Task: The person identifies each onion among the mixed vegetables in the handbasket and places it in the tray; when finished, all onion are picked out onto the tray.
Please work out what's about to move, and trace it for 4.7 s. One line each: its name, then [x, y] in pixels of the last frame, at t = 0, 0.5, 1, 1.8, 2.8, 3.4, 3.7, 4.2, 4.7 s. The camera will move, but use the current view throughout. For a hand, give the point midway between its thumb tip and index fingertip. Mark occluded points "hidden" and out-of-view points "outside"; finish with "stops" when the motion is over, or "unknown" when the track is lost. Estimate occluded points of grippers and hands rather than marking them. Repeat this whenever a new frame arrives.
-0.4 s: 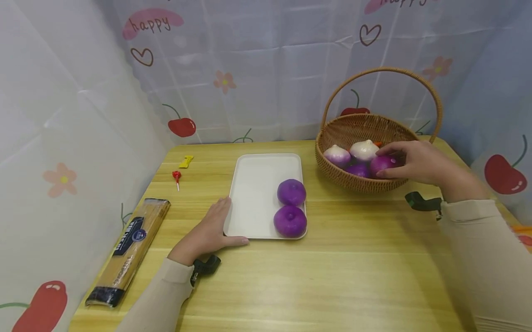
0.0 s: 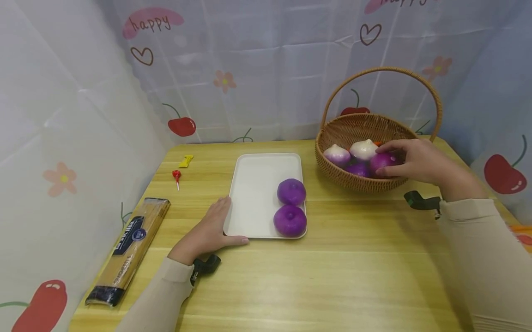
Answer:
magenta-purple onion: [383, 164] [380, 161] [369, 154] [306, 144] [285, 170] stops
right hand: [379, 163] [377, 158] [365, 152] [301, 141] [279, 167] [279, 163] [278, 152] [328, 121] [371, 118]

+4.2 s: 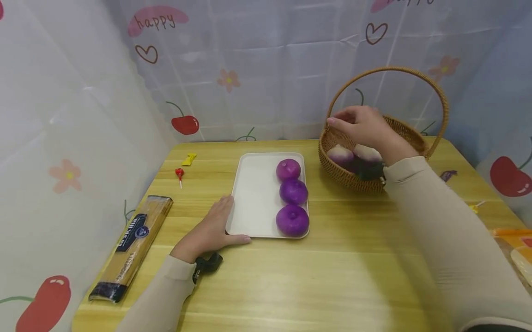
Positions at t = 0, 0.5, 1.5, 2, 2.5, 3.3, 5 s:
right hand: [332, 121] [376, 118] [370, 126] [366, 132] [363, 136] [363, 140] [360, 150]

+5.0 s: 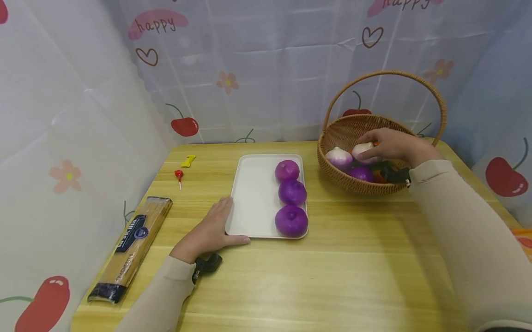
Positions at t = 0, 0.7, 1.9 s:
white onion: [366, 152] [365, 149] [338, 133]
right hand: [358, 151] [358, 147] [333, 132]

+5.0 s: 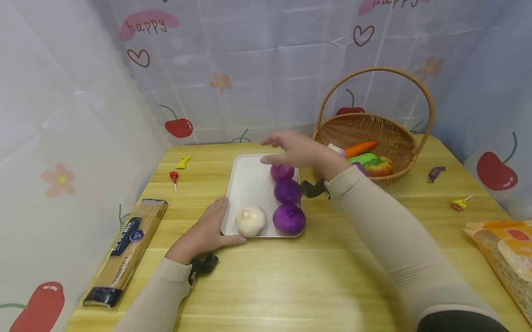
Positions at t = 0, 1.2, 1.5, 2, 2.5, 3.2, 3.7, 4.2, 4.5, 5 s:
right hand: [263, 153] [333, 130] [332, 131] [331, 134] [331, 134] [330, 137] [330, 140] [327, 143] stops

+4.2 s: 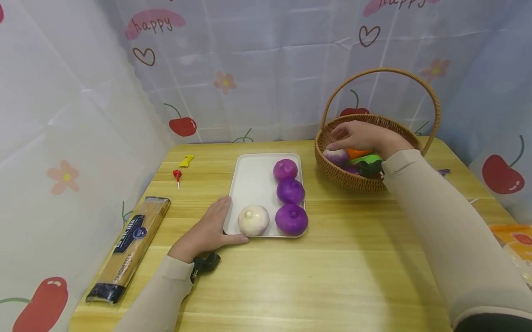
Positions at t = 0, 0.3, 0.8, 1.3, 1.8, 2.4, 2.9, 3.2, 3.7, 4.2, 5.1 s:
white and purple onion: [336, 156] [336, 156] [336, 156] [336, 155] [336, 154] [336, 154] [336, 154] [336, 152] [338, 140] [323, 132] [257, 173]
right hand: [330, 143] [330, 145] [330, 147] [329, 149] [329, 151] [329, 152] [329, 152] [331, 150] [335, 136] [320, 130] [253, 171]

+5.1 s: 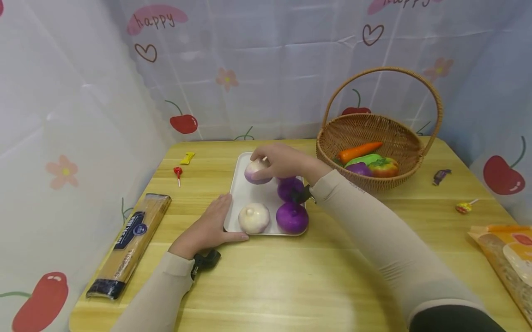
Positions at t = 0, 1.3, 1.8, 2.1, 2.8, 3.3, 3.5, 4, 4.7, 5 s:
white and purple onion: [258, 172] [261, 191] stops
right hand: [255, 170] [258, 184] [261, 174] [263, 166] [287, 144] [337, 135] [349, 135] [359, 138] [358, 145] [355, 147]

